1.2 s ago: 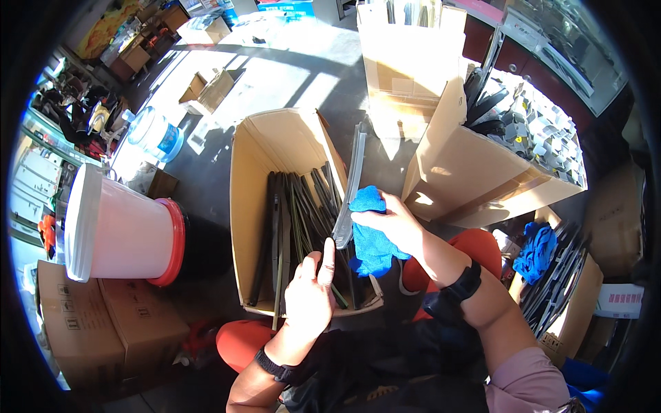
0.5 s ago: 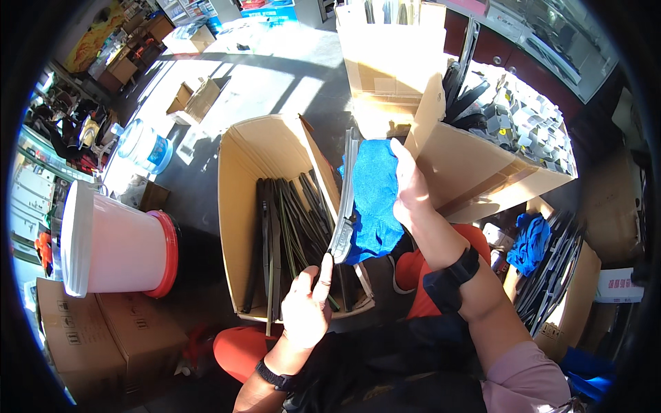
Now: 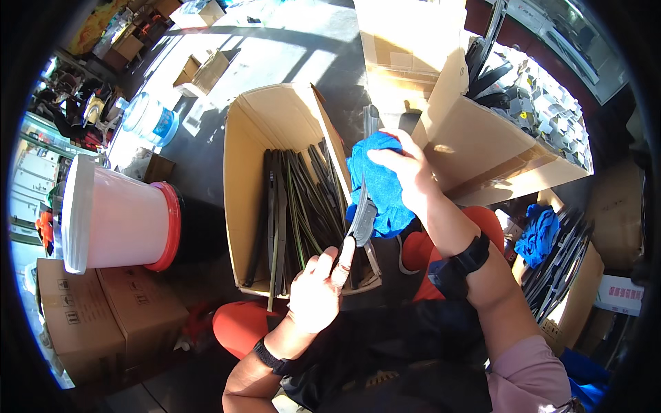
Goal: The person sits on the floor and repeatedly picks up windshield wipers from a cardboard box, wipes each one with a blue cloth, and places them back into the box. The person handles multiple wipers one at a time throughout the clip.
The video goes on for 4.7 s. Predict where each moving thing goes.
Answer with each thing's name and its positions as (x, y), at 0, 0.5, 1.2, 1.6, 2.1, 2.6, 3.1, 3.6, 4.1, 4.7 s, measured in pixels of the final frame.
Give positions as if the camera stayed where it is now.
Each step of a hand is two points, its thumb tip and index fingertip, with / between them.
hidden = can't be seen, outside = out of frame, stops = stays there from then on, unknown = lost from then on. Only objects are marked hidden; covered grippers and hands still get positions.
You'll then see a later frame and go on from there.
blue cleaning cloth: (380, 184) (369, 184) (353, 217) (336, 227) (326, 245) (341, 289) (343, 267) stops
black wiper blade with central connector: (362, 219) (344, 217) (319, 203) (313, 195) (303, 195) (276, 201) (271, 208) (278, 209) (286, 210) (124, 222)
left hand: (327, 279)/(349, 240) (341, 274)/(338, 239) (320, 241)/(324, 213) (319, 242)/(314, 214) (308, 245)/(302, 216) (280, 239)/(294, 215) (280, 240)/(296, 218) (285, 241)/(302, 220) (290, 243)/(308, 223) (161, 248)/(150, 231)
right hand: (373, 153)/(370, 138) (372, 145)/(358, 140) (342, 210)/(344, 185) (333, 241)/(328, 212) (327, 260)/(318, 241) (338, 304)/(331, 290) (332, 270)/(326, 250) (332, 270)/(328, 251) (335, 267)/(331, 249) (333, 260)/(330, 245)

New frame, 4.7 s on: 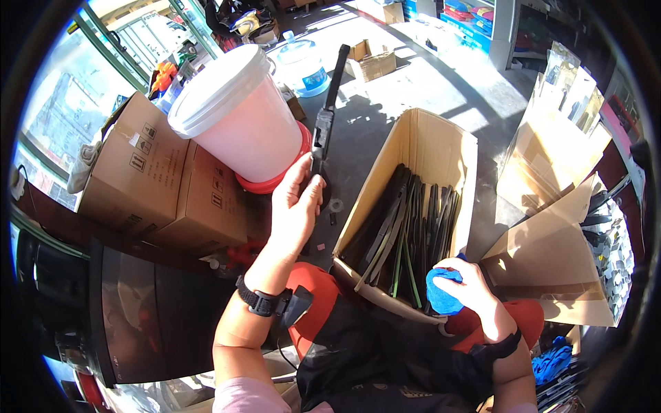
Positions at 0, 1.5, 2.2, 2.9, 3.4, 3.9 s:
blue cleaning cloth: (443, 291) (515, 248) (503, 243) (503, 250) (505, 242) (505, 245)
black wiper blade with central connector: (323, 130) (217, 107) stops
long black wiper blade: hidden (431, 257) (466, 282) (353, 223) hidden hidden
left hand: (320, 177)/(319, 156) (442, 243)/(442, 247) (446, 323)/(450, 309) (358, 229)/(356, 220) (442, 266)/(437, 268) (442, 272)/(437, 275)
right hand: (438, 282)/(440, 269) (553, 220)/(541, 217) (516, 210)/(516, 201) (525, 225)/(520, 216) stops

